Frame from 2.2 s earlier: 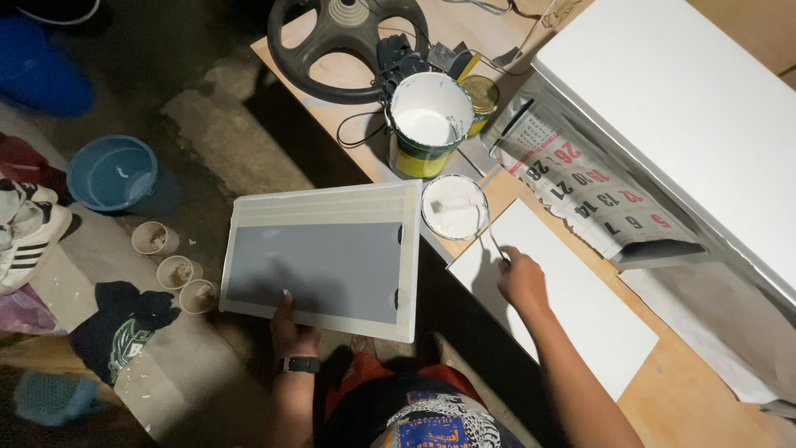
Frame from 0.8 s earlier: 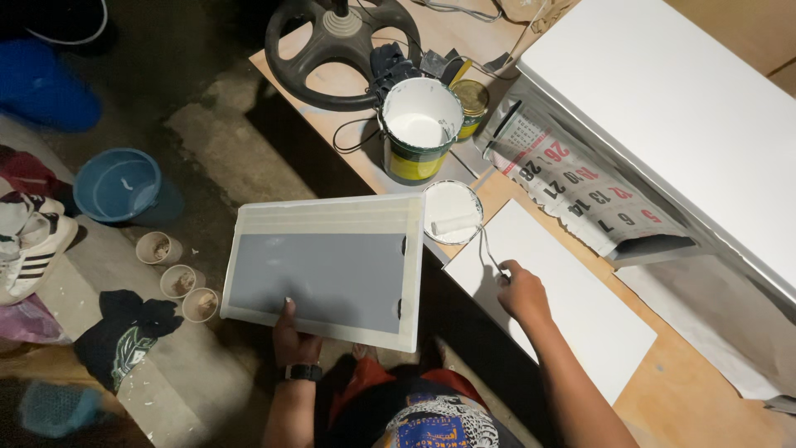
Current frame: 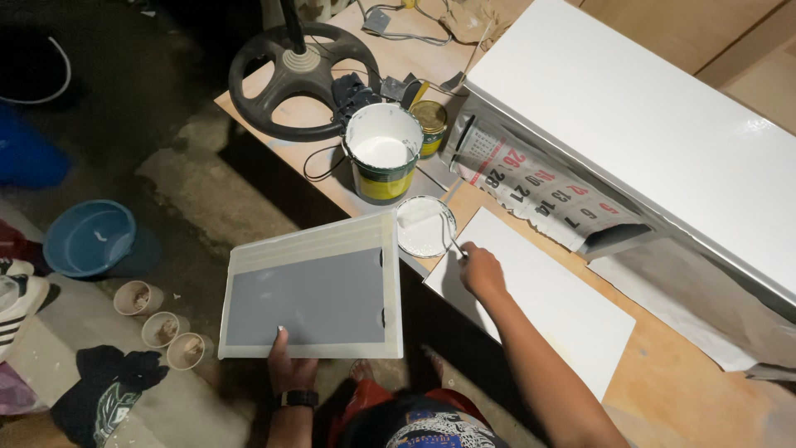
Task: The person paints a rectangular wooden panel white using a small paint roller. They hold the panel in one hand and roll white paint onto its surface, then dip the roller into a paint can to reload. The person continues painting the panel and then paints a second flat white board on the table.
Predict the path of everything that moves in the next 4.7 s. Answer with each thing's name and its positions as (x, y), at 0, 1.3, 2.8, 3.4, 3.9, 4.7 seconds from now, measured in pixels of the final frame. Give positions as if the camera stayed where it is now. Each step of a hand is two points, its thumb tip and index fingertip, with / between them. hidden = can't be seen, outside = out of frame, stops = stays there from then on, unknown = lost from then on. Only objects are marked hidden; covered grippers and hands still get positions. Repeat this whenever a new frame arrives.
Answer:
white wooden panel with gray taped back: (312, 291) (313, 290) (310, 286) (304, 285) (298, 288) (297, 286)
left hand: (282, 335)/(297, 326) (297, 331)/(304, 329) (289, 329)/(296, 325) (281, 329)/(291, 326) (284, 334)/(288, 329) (267, 334)/(277, 326)
right hand: (467, 267)/(462, 257) (467, 267)/(465, 257) (472, 264)/(474, 259) (465, 257)/(465, 252) (466, 257)/(465, 249) (479, 280)/(477, 273)

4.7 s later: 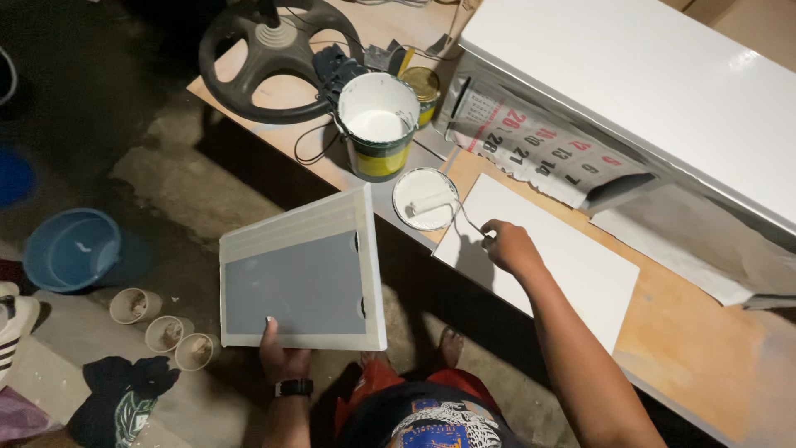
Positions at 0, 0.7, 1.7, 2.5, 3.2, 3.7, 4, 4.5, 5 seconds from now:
white wooden panel with gray taped back: (301, 275) (333, 317) (356, 361) (328, 337) (324, 326) (323, 320) (319, 316) (314, 314) (328, 318)
small paint roller: (459, 212) (497, 294) (521, 332) (494, 339) (505, 398) (489, 371) (509, 389) (494, 386) (459, 289)
left hand: (278, 326)/(287, 317) (311, 365)/(319, 349) (333, 421)/(340, 400) (306, 396)/(314, 379) (303, 388)/(310, 374) (303, 381)/(305, 367) (299, 375)/(301, 361) (297, 372)/(298, 363) (302, 373)/(313, 362)
right hand: (486, 247)/(483, 241) (532, 353)/(519, 331) (555, 396)/(543, 366) (528, 402)/(518, 370) outside/(531, 425) (530, 438)/(516, 404) outside/(541, 426) outside/(525, 419) (491, 350)/(483, 321)

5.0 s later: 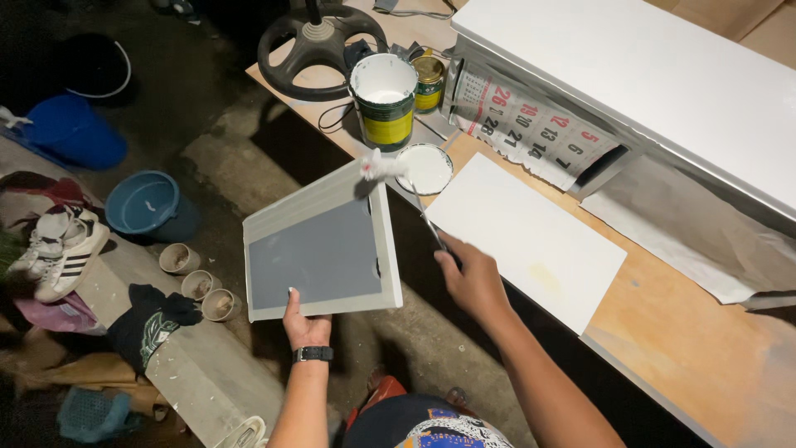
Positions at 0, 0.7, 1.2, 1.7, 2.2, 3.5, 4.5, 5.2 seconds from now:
white wooden panel with gray taped back: (321, 246) (322, 243) (326, 235) (328, 244) (333, 258) (336, 254) (351, 230) (359, 220)
small paint roller: (419, 205) (441, 185) (428, 206) (475, 215) (434, 205) (468, 183) (449, 219) (451, 216)
left hand: (292, 286)/(303, 283) (294, 282)/(306, 277) (298, 276)/(310, 270) (297, 279)/(312, 273) (301, 280)/(318, 274) (304, 278)/(321, 272) (317, 266)/(329, 259) (331, 255)/(340, 249)
right hand: (441, 261)/(440, 240) (458, 243)/(459, 220) (445, 269)/(446, 244) (506, 279)/(500, 254) (477, 266)/(468, 242) (490, 248)/(490, 222) (468, 283)/(469, 260) (461, 281)/(465, 256)

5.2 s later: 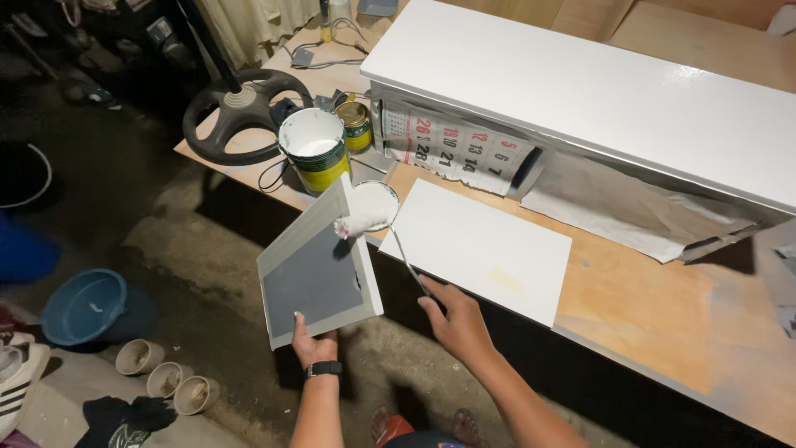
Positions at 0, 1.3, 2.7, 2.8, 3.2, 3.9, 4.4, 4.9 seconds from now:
white wooden panel with gray taped back: (317, 271) (321, 278) (288, 254) (292, 249) (362, 164) (742, 265) (748, 315) (753, 313)
small paint roller: (400, 249) (385, 222) (487, 283) (504, 284) (589, 331) outside outside outside
left hand: (296, 313)/(304, 305) (298, 316)/(310, 317) (266, 295)/(271, 290) (270, 288)/(276, 284) (356, 217)/(346, 229) (657, 291)/(720, 272) (723, 336)/(783, 324) (711, 331)/(773, 328)
right hand: (424, 309)/(423, 283) (408, 271)/(408, 252) (505, 351)/(506, 328) (518, 351)/(519, 327) (588, 393)/(593, 371) outside outside outside

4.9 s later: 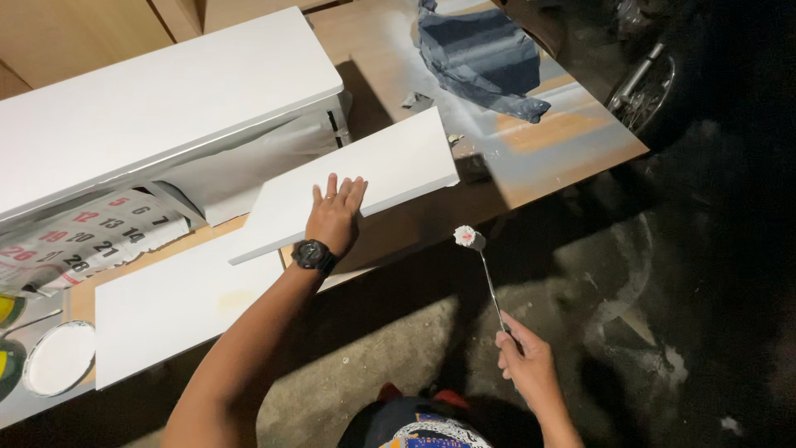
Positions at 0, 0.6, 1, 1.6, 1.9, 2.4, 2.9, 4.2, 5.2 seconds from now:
white wooden panel with gray taped back: (348, 184) (361, 190) (377, 206) (363, 220) (363, 222) (365, 223) (362, 225) (364, 229) (366, 232)
small paint roller: (490, 286) (499, 251) (518, 233) (443, 205) (437, 208) (434, 210) (433, 214) (431, 221) (432, 221)
left hand: (344, 216)/(364, 184) (387, 210)/(401, 186) (402, 222)/(415, 199) (391, 234)/(401, 210) (389, 236)/(401, 212) (393, 233)/(403, 211) (395, 240)/(400, 217) (415, 265)/(402, 228) (418, 270)/(403, 235)
right hand: (501, 344)/(501, 320) (530, 300)/(521, 277) (555, 277)/(540, 257) (485, 251)/(471, 230) (480, 251)/(467, 232) (478, 253)/(465, 235) (478, 256)/(465, 240) stops

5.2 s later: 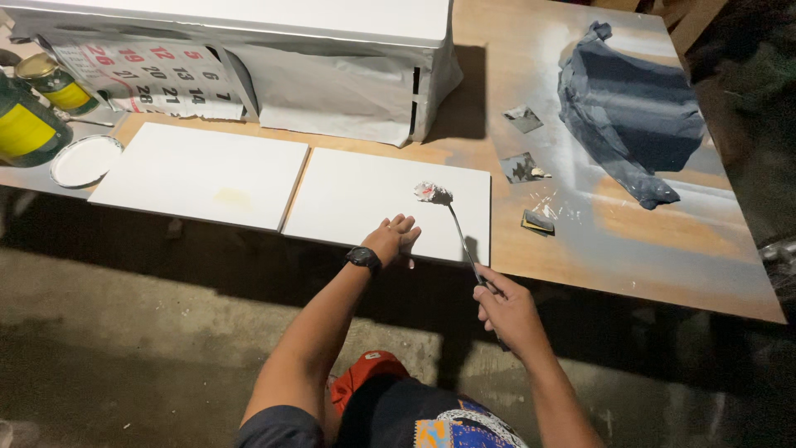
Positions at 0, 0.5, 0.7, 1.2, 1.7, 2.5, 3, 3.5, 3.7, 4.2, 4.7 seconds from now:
small paint roller: (460, 233) (471, 235) (476, 236) (479, 236) (494, 267) (357, 295) (322, 270) (341, 276) (357, 281) (386, 294) (327, 271)
left hand: (420, 276)/(428, 233) (414, 261)/(426, 237) (410, 252)/(426, 232) (409, 250)/(424, 235) (410, 273)/(425, 251) (287, 334)/(296, 324) (257, 336)/(265, 328) (249, 322)/(261, 314) (249, 330)/(261, 320) (282, 325)/(294, 318) (271, 339)/(283, 331)
right hand: (480, 299)/(479, 277) (490, 301)/(489, 280) (492, 303)/(492, 282) (495, 301)/(495, 281) (492, 327)/(496, 309) (362, 347)/(369, 335) (333, 310)/(337, 297) (351, 321)/(357, 308) (363, 331)/(368, 314) (391, 340)/(395, 327) (337, 314)/(339, 302)

